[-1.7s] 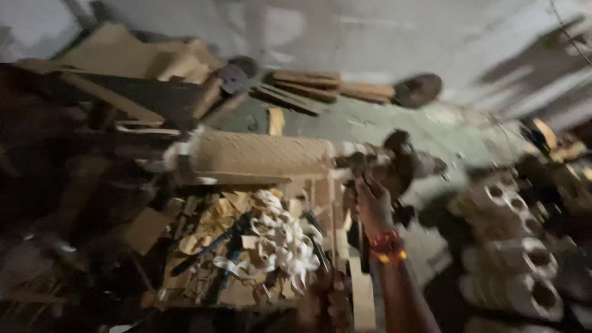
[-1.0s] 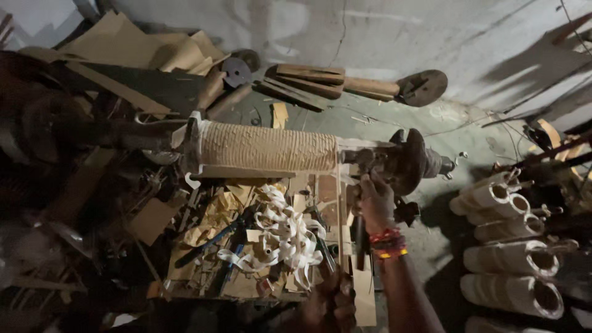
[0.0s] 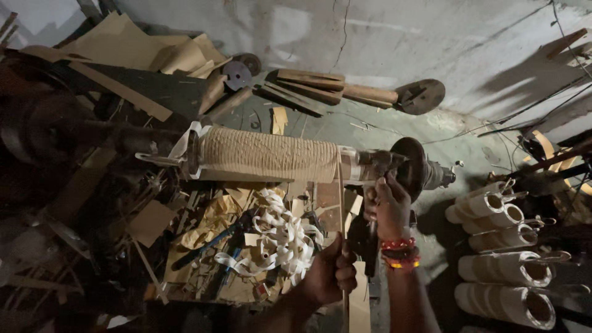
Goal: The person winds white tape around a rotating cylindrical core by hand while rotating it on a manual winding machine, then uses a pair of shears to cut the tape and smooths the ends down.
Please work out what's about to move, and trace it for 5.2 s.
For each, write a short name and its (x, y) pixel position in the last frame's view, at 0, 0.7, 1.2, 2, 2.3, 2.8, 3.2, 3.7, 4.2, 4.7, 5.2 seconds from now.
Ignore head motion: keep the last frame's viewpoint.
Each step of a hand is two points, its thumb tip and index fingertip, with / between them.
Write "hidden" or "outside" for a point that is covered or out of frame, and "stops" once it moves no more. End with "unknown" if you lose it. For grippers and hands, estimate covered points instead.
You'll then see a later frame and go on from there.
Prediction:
cylindrical core wound with tape: (268, 156) (268, 154) (256, 153) (269, 150) (281, 150) (276, 154) stops
long cream tape strip: (342, 213) (343, 224) (333, 224) (334, 221) (344, 211) (346, 212) (345, 222) (348, 221) (344, 220) (347, 221) (334, 201)
dark-handled hammer: (376, 215) (368, 218) (361, 218) (361, 218) (378, 218) (372, 206) (379, 218) (371, 222) (382, 223) (327, 252) (291, 271)
left hand: (336, 236)/(343, 253) (338, 281)/(344, 300) (337, 280)/(341, 295) (345, 249)/(343, 269) (349, 240)/(355, 259) (342, 228)/(348, 243) (341, 273)/(350, 293) (345, 268)/(354, 286) (342, 269)/(350, 288) (336, 268)/(351, 278) (289, 286)/(282, 282)
right hand: (383, 181)/(378, 185) (372, 182)/(368, 187) (368, 184)/(360, 188) (368, 178)/(363, 184) (381, 184)/(377, 191) (379, 181)/(373, 182) (385, 180)/(378, 184) (377, 185)/(373, 189) (387, 181)/(382, 184) (351, 271)/(350, 264) (372, 197)/(375, 175)

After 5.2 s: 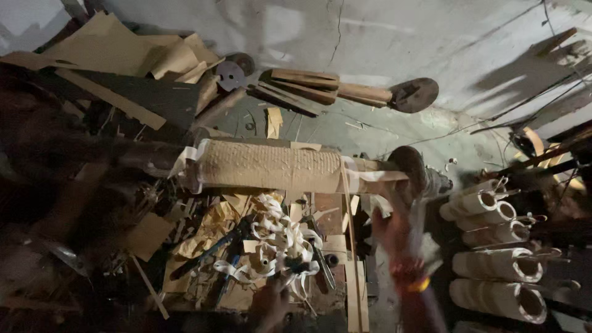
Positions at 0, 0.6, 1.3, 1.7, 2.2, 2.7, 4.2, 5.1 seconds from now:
dark-handled hammer: (289, 276) hidden hidden hidden hidden hidden (243, 263) (227, 257)
left hand: (287, 291)/(279, 287) (256, 271)/(257, 262) (244, 267)/(249, 245) (212, 283)/(206, 259) (214, 278)/(216, 253) (210, 265)/(210, 243) (235, 263)/(236, 253) (235, 273)/(239, 245)
right hand: (373, 206)/(377, 185) (359, 164)/(364, 163) (426, 178)/(424, 158) (225, 227)/(217, 194) (184, 211)/(185, 184) (169, 232)/(173, 214) (354, 177)/(356, 152) (372, 173)/(372, 154)

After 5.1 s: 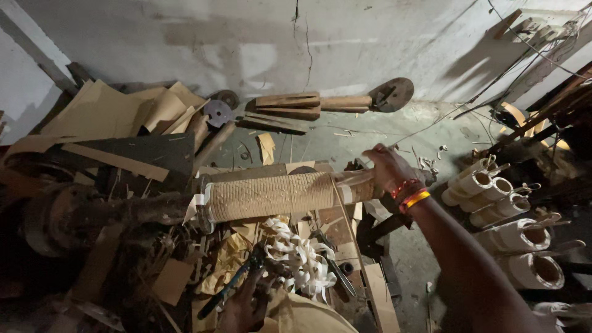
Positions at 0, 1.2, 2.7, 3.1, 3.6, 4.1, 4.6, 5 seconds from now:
long cream tape strip: (358, 250) (358, 250) (358, 250) (358, 250) (358, 250) (339, 221) (335, 219) (346, 219)
dark-handled hammer: (252, 282) (263, 283) (256, 290) (259, 293) (256, 300) stops
left hand: (263, 295)/(260, 268) (266, 290)/(260, 266) (258, 305)/(249, 279) (261, 309)/(252, 280) (257, 308)/(248, 280) (258, 212)/(257, 196) (326, 174)/(325, 169) (321, 172)/(323, 168)
right hand: (369, 171)/(366, 154) (354, 193)/(356, 172) (368, 204)/(373, 192) (351, 215)/(354, 214) (363, 212)/(361, 208) (349, 250)/(345, 268) (345, 248)/(339, 268) (343, 245)/(339, 267)

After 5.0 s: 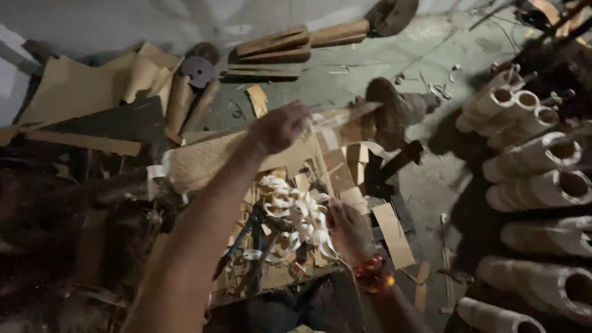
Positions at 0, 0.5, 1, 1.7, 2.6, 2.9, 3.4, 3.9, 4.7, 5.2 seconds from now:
cylindrical core wound with tape: (240, 155) (251, 157) (248, 155) (249, 153) (253, 148) (253, 149) (253, 149) (252, 143) (255, 143) (257, 137)
long cream tape strip: (326, 176) (337, 183) (332, 183) (327, 167) (331, 164) (329, 155) (328, 160) (321, 141) (325, 153) (331, 153)
left hand: (303, 123)/(306, 119) (313, 127)/(315, 122) (313, 125)/(311, 122) (309, 122)/(306, 117) (308, 112)/(298, 122) (307, 134)/(297, 114) (304, 119)/(296, 122) (298, 112)/(288, 118) (294, 114)/(284, 122) (291, 111)/(282, 116)
right hand: (335, 203)/(333, 226) (342, 205)/(339, 226) (340, 200)/(338, 222) (334, 174)/(333, 197) (337, 173)/(337, 188) (330, 154)/(333, 169) (329, 162)/(338, 175) (320, 138)/(326, 148) (334, 159)/(338, 164) (340, 169)/(345, 172)

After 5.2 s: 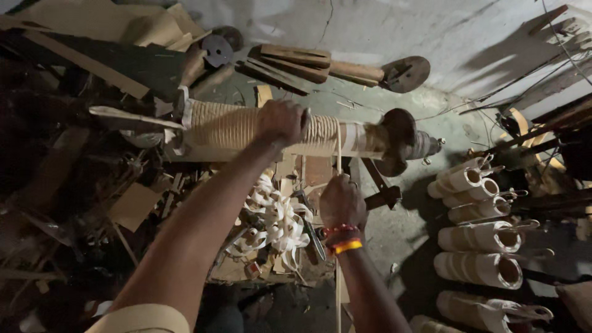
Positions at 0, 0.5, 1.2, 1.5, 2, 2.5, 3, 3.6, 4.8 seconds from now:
long cream tape strip: (339, 162) (338, 167) (336, 164) (339, 162) (342, 154) (341, 148) (344, 169) (341, 156) (345, 151)
left hand: (308, 115)/(297, 117) (310, 120)/(295, 116) (312, 118)/(294, 124) (317, 121)/(302, 117) (318, 114)/(302, 119) (317, 121)/(305, 118) (316, 126)/(302, 120) (320, 116)/(305, 123) (338, 126)/(341, 116)
right hand: (335, 182)/(338, 187) (333, 184)/(335, 193) (331, 182)/(338, 178) (335, 178)/(340, 179) (338, 173)/(340, 174) (337, 162)/(343, 157) (350, 193)/(350, 199) (333, 163)/(335, 171) (339, 161)/(341, 166)

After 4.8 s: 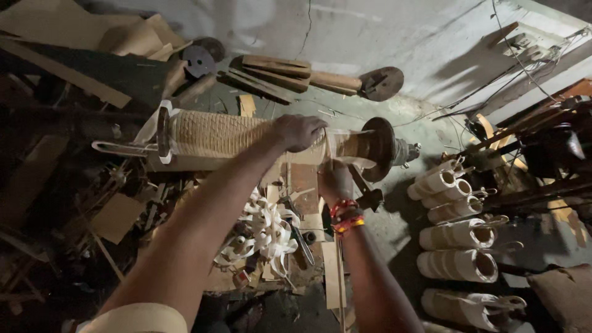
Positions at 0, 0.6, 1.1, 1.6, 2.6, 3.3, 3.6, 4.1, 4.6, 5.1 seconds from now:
cylindrical core wound with tape: (248, 138) (240, 142) (237, 153) (244, 139) (241, 149) (246, 149) (264, 148) (237, 141) (241, 141) (245, 142)
long cream tape strip: (329, 155) (323, 157) (319, 167) (322, 199) (314, 222) (320, 215) (333, 215) (311, 198) (316, 188) (321, 171)
left hand: (323, 131)/(325, 122) (323, 130)/(323, 121) (314, 142)/(312, 136) (307, 135)/(305, 125) (314, 146)/(316, 138) (318, 150)/(321, 139) (329, 159)/(331, 139) (308, 139)/(310, 127) (311, 136)/(305, 133) (306, 135)/(301, 130)
right hand: (325, 165)/(326, 170) (315, 175)/(320, 173) (302, 187)/(319, 172) (320, 258)/(321, 252) (314, 270)/(306, 287) (309, 273)/(316, 281) (328, 262)/(324, 275) (314, 234)/(308, 256) (321, 212)/(314, 228) (323, 192)/(318, 208)

